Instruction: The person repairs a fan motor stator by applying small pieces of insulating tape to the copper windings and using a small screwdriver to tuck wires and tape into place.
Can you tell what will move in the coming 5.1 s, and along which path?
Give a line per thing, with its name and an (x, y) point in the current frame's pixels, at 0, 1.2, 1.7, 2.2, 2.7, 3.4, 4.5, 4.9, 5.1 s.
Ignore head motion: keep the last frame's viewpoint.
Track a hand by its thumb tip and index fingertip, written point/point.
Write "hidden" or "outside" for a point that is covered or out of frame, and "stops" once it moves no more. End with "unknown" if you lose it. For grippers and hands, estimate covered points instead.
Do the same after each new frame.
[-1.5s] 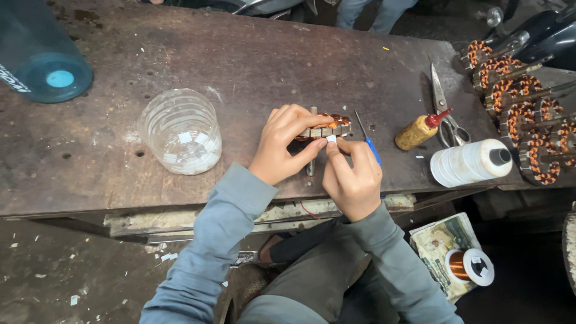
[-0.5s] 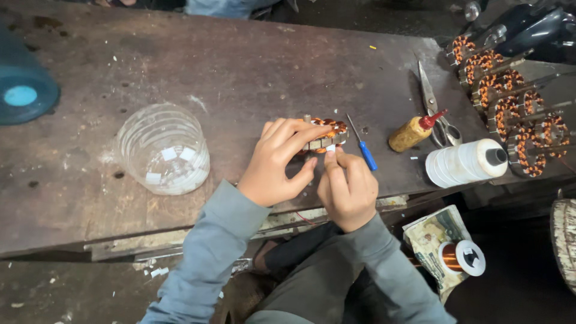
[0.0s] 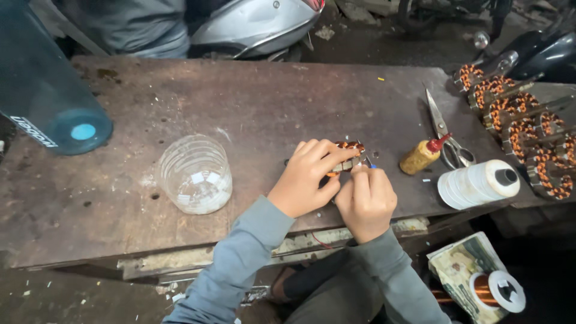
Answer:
small blue-handled screwdriver: (373, 167) (373, 167) (373, 167) (373, 167) (373, 167) (379, 169) (387, 196) (377, 202) (373, 202)
small white insulation piece: (357, 166) (354, 169) (351, 164) (347, 171) (348, 170) (348, 169) (345, 169) hidden hidden
left hand: (335, 177)/(354, 152) (330, 178)/(350, 157) (324, 178)/(344, 158) (353, 176)/(342, 156) (350, 170)/(342, 155) (357, 177)/(343, 155) (352, 171)/(341, 152) (348, 173)/(341, 154) (348, 172)/(341, 153)
right hand: (357, 176)/(354, 169) (352, 180)/(350, 175) (358, 184)/(353, 165) (344, 186)/(352, 145) (348, 174)/(352, 148) (381, 182)/(393, 181) (372, 187)/(400, 197) (364, 195)/(386, 203) (360, 197)/(382, 203)

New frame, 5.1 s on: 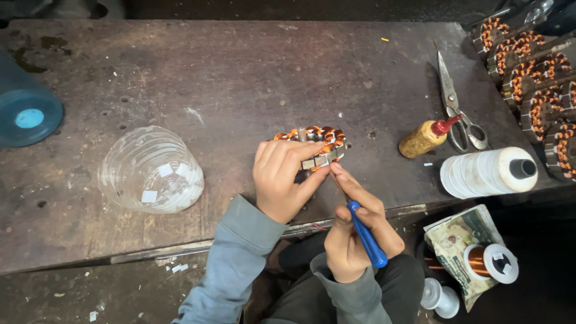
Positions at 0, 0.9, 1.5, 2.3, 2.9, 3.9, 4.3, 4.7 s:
small blue-handled screwdriver: (355, 210) (348, 204) (346, 162) (434, 208) (391, 218) (355, 241) (351, 247) (340, 251)
left hand: (328, 166)/(319, 146) (327, 165)/(319, 146) (333, 164)/(318, 145) (325, 172)/(310, 143) (323, 172)/(312, 147) (320, 172)/(311, 151) (312, 172)/(312, 150) (309, 170)/(314, 149)
right hand: (338, 208)/(366, 214) (327, 193)/(343, 202) (324, 169)/(329, 135) (408, 184)/(389, 178) (393, 194)/(395, 192) (353, 196)/(340, 203) (342, 196)/(328, 203) (333, 202)/(320, 211)

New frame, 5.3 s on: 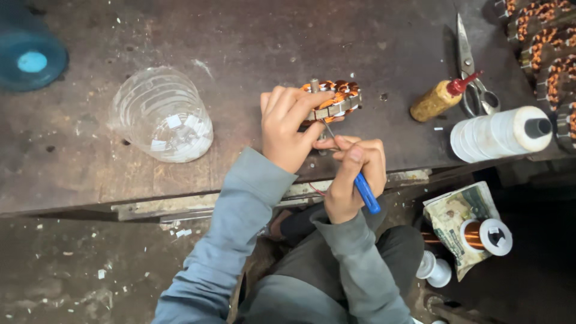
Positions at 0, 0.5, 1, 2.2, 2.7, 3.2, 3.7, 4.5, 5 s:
copper-wound fan stator with shaft: (323, 102) (314, 105) (311, 109) (312, 106) (313, 105) (311, 106) (313, 105) (313, 111) (313, 111)
small blue-handled screwdriver: (353, 169) (417, 216) (418, 227) (374, 157) (379, 151) (407, 147) (382, 157) (377, 126) (373, 127)
left hand: (320, 119)/(327, 95) (300, 121)/(306, 105) (308, 125)/(322, 104) (318, 123)/(329, 98) (331, 123)/(330, 98) (329, 124)/(329, 100) (328, 123)/(328, 101) (186, 114)/(196, 104) (192, 139)/(195, 135)
right hand: (356, 145)/(342, 153) (434, 198)/(405, 197) (425, 203)/(401, 200) (360, 137)/(372, 130) (365, 130)/(369, 123) (403, 125)/(405, 113) (382, 132)/(383, 122) (370, 118)/(389, 106) (376, 122)/(388, 114)

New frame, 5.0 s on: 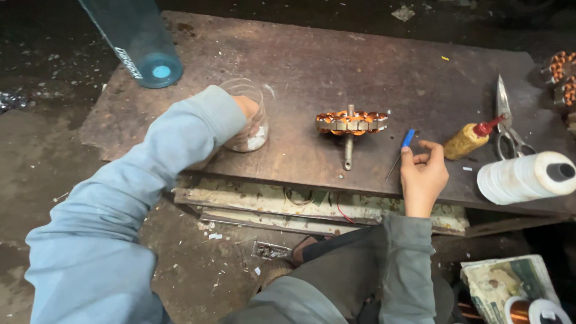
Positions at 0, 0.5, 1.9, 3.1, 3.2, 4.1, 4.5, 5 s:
copper-wound fan stator with shaft: (351, 123) (351, 123) (351, 123) (328, 128) stops
small blue-handled screwdriver: (401, 153) (401, 156) (379, 137) stops
small white insulation piece: hidden hidden (331, 181) (342, 136) stops
left hand: (245, 135)/(248, 134) (244, 130)/(245, 128) (328, 172)/(333, 166) (330, 134)/(332, 116) (330, 134)/(333, 115) unknown
right hand: (405, 150)/(419, 145) (401, 155)/(408, 155) (342, 187)/(344, 179) (349, 144)/(349, 136) (347, 145)/(348, 137) (343, 149)/(339, 137) stops

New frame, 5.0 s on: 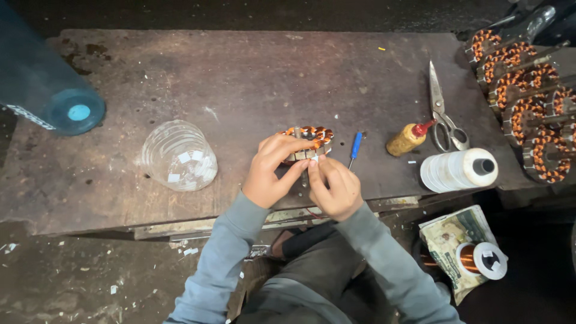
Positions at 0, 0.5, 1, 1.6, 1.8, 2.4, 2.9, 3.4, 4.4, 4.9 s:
small blue-handled screwdriver: (353, 157) (353, 157) (353, 157) (353, 157) (353, 157) (354, 156) (353, 153) (351, 143) (337, 174) (344, 176)
left hand: (307, 164)/(309, 145) (305, 163)/(309, 146) (320, 164)/(307, 140) (318, 156)/(305, 138) (318, 156)/(304, 138) (308, 166)/(297, 133) (297, 155)/(302, 140) (298, 149)/(310, 135) (309, 163)/(308, 139) (310, 160)/(307, 138)
right hand: (320, 171)/(311, 160) (311, 170)/(309, 162) (307, 172)/(316, 128) (308, 162)/(315, 129) (309, 160)/(315, 129) (347, 142)/(362, 153) (349, 150)/(366, 139) (347, 136)/(360, 136) (326, 170)/(346, 168) (336, 175)/(357, 175)

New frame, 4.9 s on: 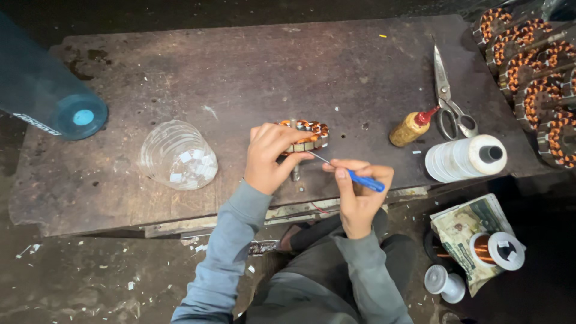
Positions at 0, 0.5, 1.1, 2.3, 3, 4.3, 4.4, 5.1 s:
small blue-handled screwdriver: (347, 172) (368, 167) (348, 185) (344, 144) (346, 142) (338, 150) stops
small white insulation piece: hidden hidden hidden hidden hidden (275, 187) (281, 188) (321, 162)
left hand: (312, 157)/(307, 135) (312, 158)/(307, 135) (312, 154)/(306, 133) (196, 157)/(196, 152) (204, 145)/(203, 145) (258, 190)/(270, 178) (272, 192)/(273, 180) (298, 172)/(289, 146)
right hand: (340, 172)/(361, 170) (368, 165)/(386, 163) (341, 174)/(350, 179) (338, 152)/(338, 145) (341, 151)/(343, 144) (285, 194)/(285, 175) (282, 192)/(282, 178) (325, 167)/(331, 163)

